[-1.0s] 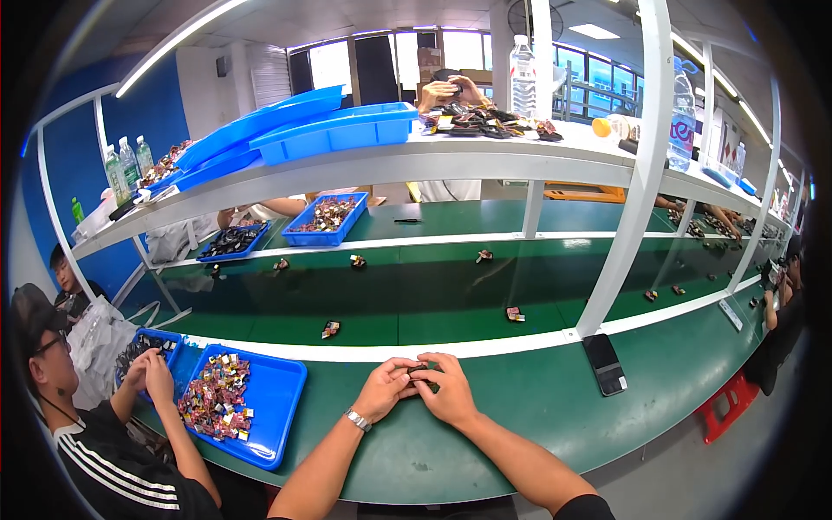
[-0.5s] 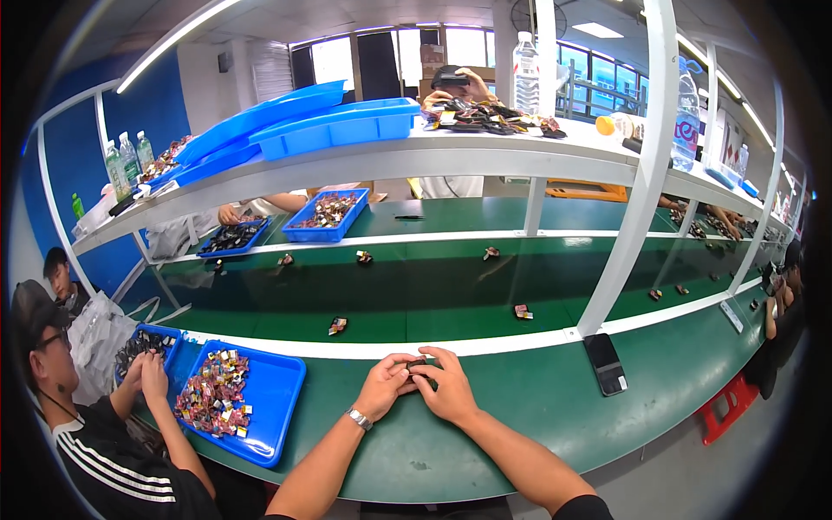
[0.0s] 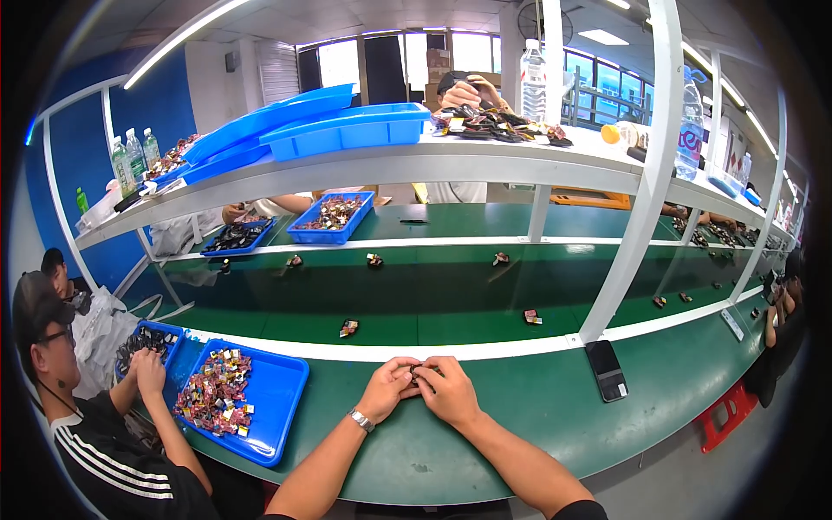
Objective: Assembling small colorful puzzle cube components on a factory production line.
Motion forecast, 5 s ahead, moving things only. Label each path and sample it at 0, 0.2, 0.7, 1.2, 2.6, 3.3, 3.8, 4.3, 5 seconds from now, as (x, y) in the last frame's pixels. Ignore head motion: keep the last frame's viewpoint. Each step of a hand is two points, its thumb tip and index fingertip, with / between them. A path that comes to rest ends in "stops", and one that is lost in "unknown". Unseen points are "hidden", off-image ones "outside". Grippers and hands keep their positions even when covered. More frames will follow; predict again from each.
left hand: (410, 373)/(418, 364) (412, 373)/(418, 364) (414, 372)/(419, 364) (411, 371)/(414, 363) (397, 358)/(409, 362) (415, 381)/(422, 370) stops
right hand: (421, 379)/(419, 371) (421, 377)/(420, 370) (421, 375)/(421, 368) (427, 370)/(428, 363) (423, 390)/(427, 363) (427, 380)/(423, 367) (431, 382)/(428, 373) (430, 386)/(427, 378) (430, 388)/(430, 384)

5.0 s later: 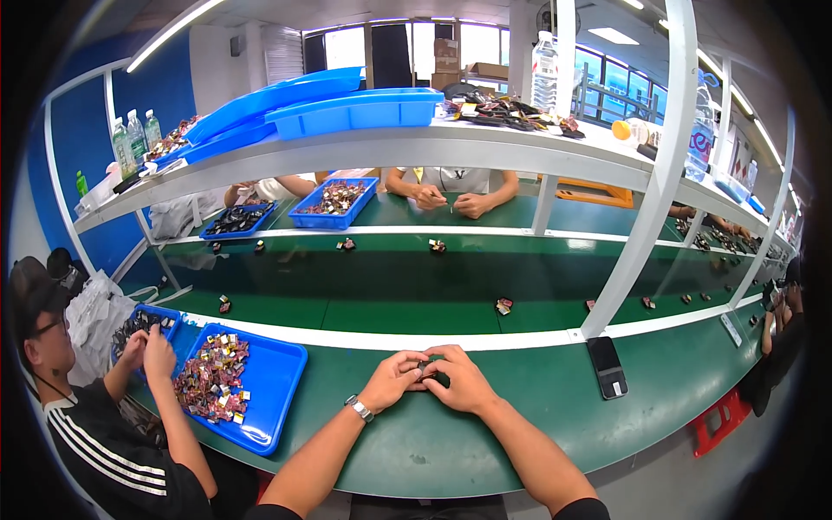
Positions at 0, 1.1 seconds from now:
right hand: (430, 378)/(430, 374) (414, 378)/(411, 368)

